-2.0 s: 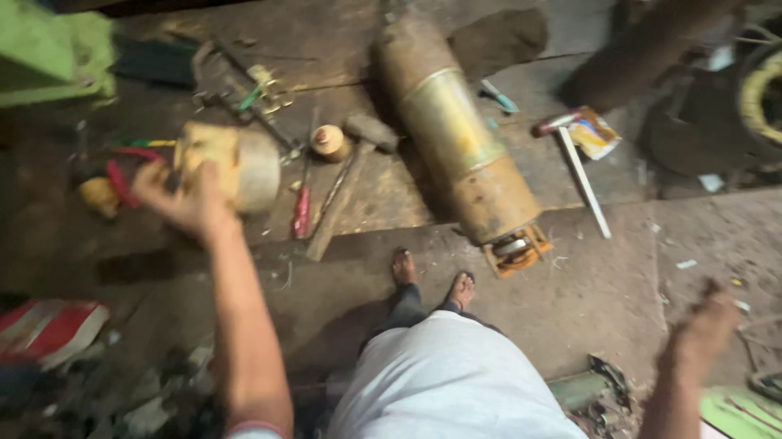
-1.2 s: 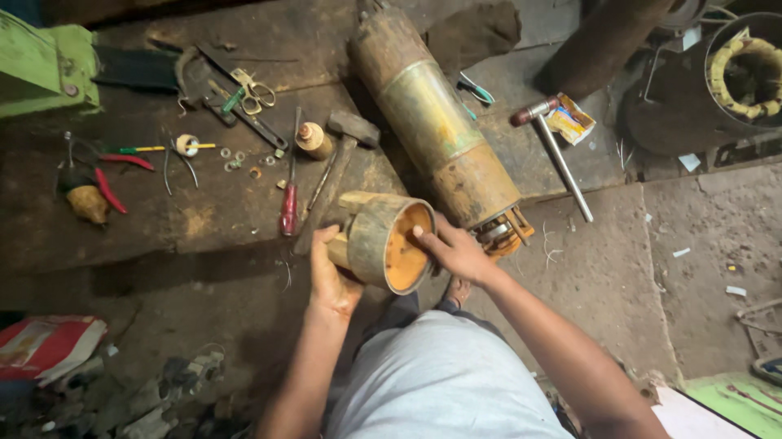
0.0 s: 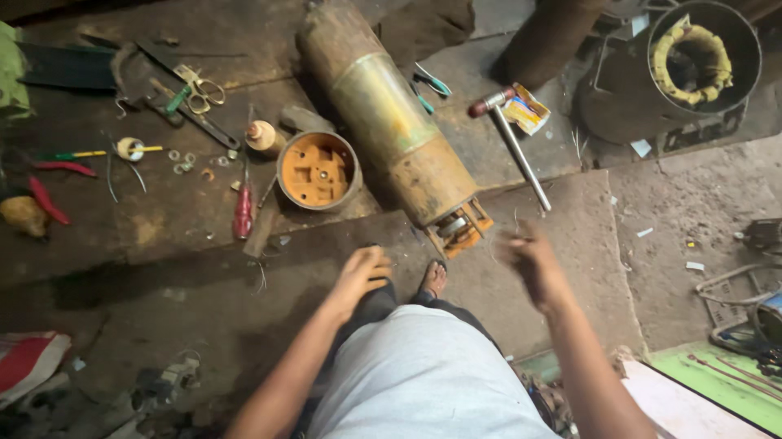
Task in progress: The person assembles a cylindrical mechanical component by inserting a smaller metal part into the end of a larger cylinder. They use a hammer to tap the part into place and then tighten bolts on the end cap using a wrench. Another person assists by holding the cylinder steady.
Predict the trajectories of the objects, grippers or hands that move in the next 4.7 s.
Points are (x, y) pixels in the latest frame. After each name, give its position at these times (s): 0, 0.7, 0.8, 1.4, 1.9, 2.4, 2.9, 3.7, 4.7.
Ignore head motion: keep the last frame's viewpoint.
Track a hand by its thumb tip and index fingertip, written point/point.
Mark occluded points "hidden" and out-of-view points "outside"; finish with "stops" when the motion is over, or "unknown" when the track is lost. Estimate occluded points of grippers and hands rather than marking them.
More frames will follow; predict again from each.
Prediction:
left hand: (370, 247)/(378, 249) (432, 250)/(443, 250) (432, 251)/(443, 250) (435, 253)/(443, 251) (439, 251)/(446, 251) (439, 250)/(447, 253) (440, 249)/(446, 252) (449, 252)/(446, 250) (273, 125)/(248, 122)
right hand: (516, 238)/(518, 215) (476, 245)/(476, 232) (475, 245)/(476, 231) (477, 245)/(475, 231) (479, 243)/(475, 233) (480, 241)/(475, 231) (484, 239)/(473, 230) (485, 237)/(474, 231) (535, 243)/(547, 222)

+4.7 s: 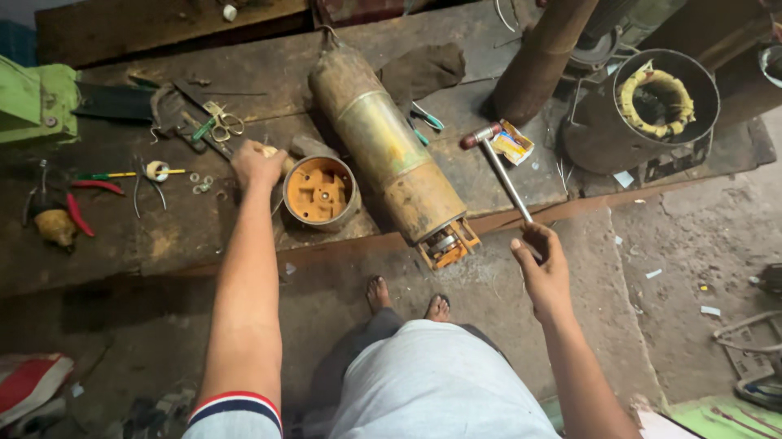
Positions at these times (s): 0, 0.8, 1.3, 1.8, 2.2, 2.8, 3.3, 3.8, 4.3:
small beige plastic oil bottle: (268, 156) (474, 248) (483, 247) (481, 245) (483, 244) (487, 241) (403, 266) (183, 228) (194, 222)
left hand: (282, 147)/(261, 145) (448, 258)/(428, 218) (407, 273)/(401, 259) (399, 278)/(394, 265) (399, 279)/(396, 267) (402, 281)/(399, 269) (416, 278)/(402, 255) (206, 225)/(173, 223) (285, 219)/(263, 203)
right hand: (516, 243)/(528, 225) (488, 270)/(484, 227) (504, 258)/(481, 235) (503, 258)/(479, 236) (505, 256)/(482, 234) (509, 253)/(486, 230) (428, 300)/(433, 250) (497, 249)/(514, 217) (500, 232)/(522, 204)

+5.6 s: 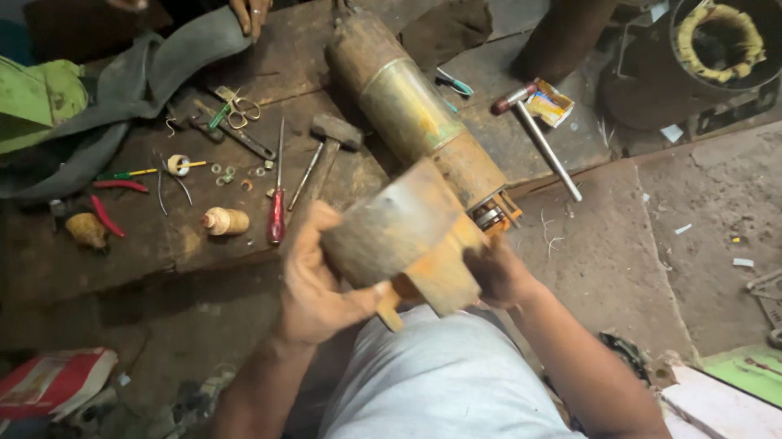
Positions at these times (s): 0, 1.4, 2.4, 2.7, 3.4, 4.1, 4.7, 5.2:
rusty cylindrical metal end cap: (406, 244) (520, 278) (514, 270) (511, 267) (506, 258) (502, 252) (495, 242) (493, 244)
left hand: (384, 288)/(352, 237) (499, 267)/(512, 257) (481, 252)/(505, 245) (479, 249)/(502, 241) (475, 241)/(493, 230) (478, 237)/(492, 228) (495, 234)/(500, 227) (498, 234)/(497, 225)
right hand: (496, 228)/(441, 221) (579, 292)/(555, 260) (564, 275)/(552, 240) (561, 270)/(549, 235) (555, 259)/(545, 223) (551, 252)/(542, 218) stops

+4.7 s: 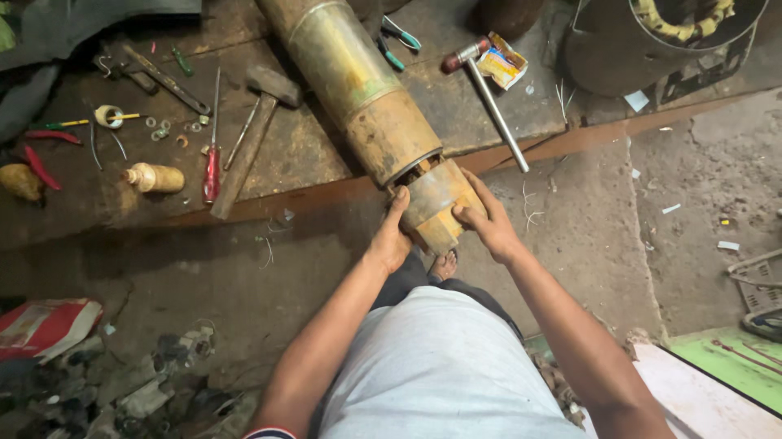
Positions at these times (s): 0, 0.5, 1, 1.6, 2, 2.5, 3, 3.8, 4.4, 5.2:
rusty cylindrical metal end cap: (440, 206) (439, 211) (443, 215) (440, 213) (437, 226) (435, 237) stops
left hand: (400, 196)/(422, 190) (401, 197)/(416, 188) (395, 190)/(407, 181) (397, 205)/(394, 196) (376, 220)/(445, 171) (373, 224)/(436, 185) (371, 228)/(436, 186) (371, 232)/(438, 187) stops
right hand: (458, 213)/(462, 176) (459, 214)/(462, 176) (433, 257)/(493, 195) (425, 245)/(498, 213) (438, 260)/(490, 231) (438, 268)/(487, 236) (438, 271)/(487, 238) (433, 273)/(492, 240) (451, 268)/(487, 242) (441, 277)/(490, 245)

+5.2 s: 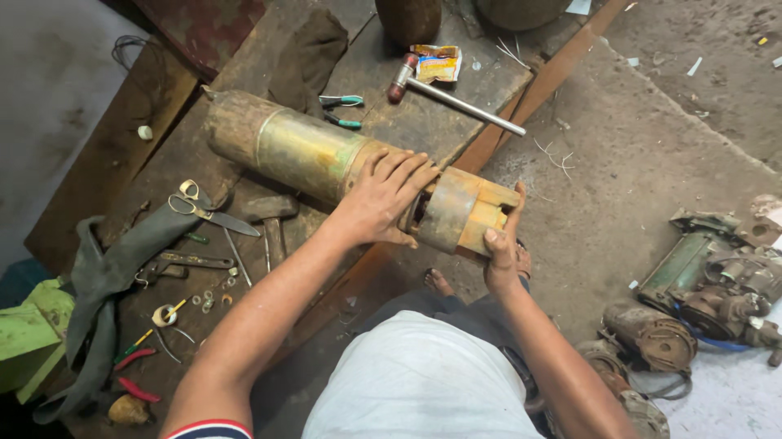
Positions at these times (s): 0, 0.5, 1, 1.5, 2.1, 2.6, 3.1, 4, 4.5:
rusty cylindrical metal end cap: (468, 215) (464, 216) (463, 217) (446, 232) (438, 233) (436, 233) (432, 227) stops
left hand: (408, 249)/(434, 165) (404, 250)/(431, 168) (418, 250)/(433, 179) (441, 228)/(464, 204) (436, 230)/(445, 223) (430, 229)/(440, 225) (435, 190)/(432, 183) (379, 241)/(408, 233) (383, 240)/(399, 211)
right hand: (491, 237)/(521, 185) (496, 243)/(514, 187) (512, 220)/(502, 189) (498, 227)/(486, 194) (500, 231)/(476, 208) (482, 230)/(461, 216) (474, 230)/(451, 218) (465, 227)/(444, 213) (470, 227)/(445, 213)

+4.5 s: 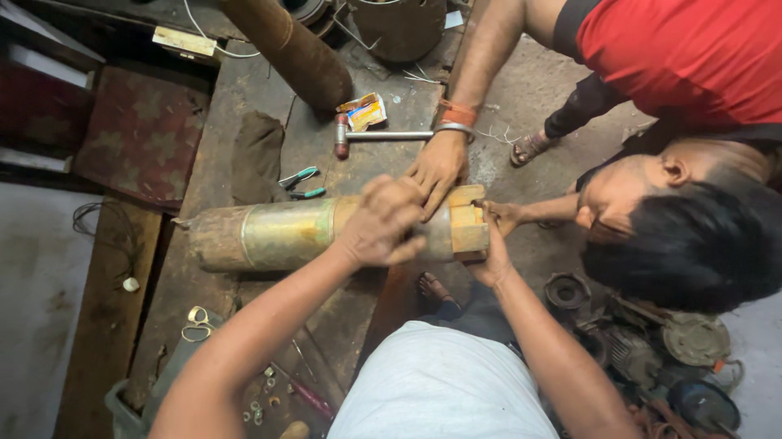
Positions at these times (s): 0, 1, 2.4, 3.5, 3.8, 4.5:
left hand: (422, 246)/(426, 212) (379, 199)/(366, 173) (390, 219)/(374, 182) (394, 244)/(377, 213) (395, 242)/(378, 209) (393, 229)/(371, 193)

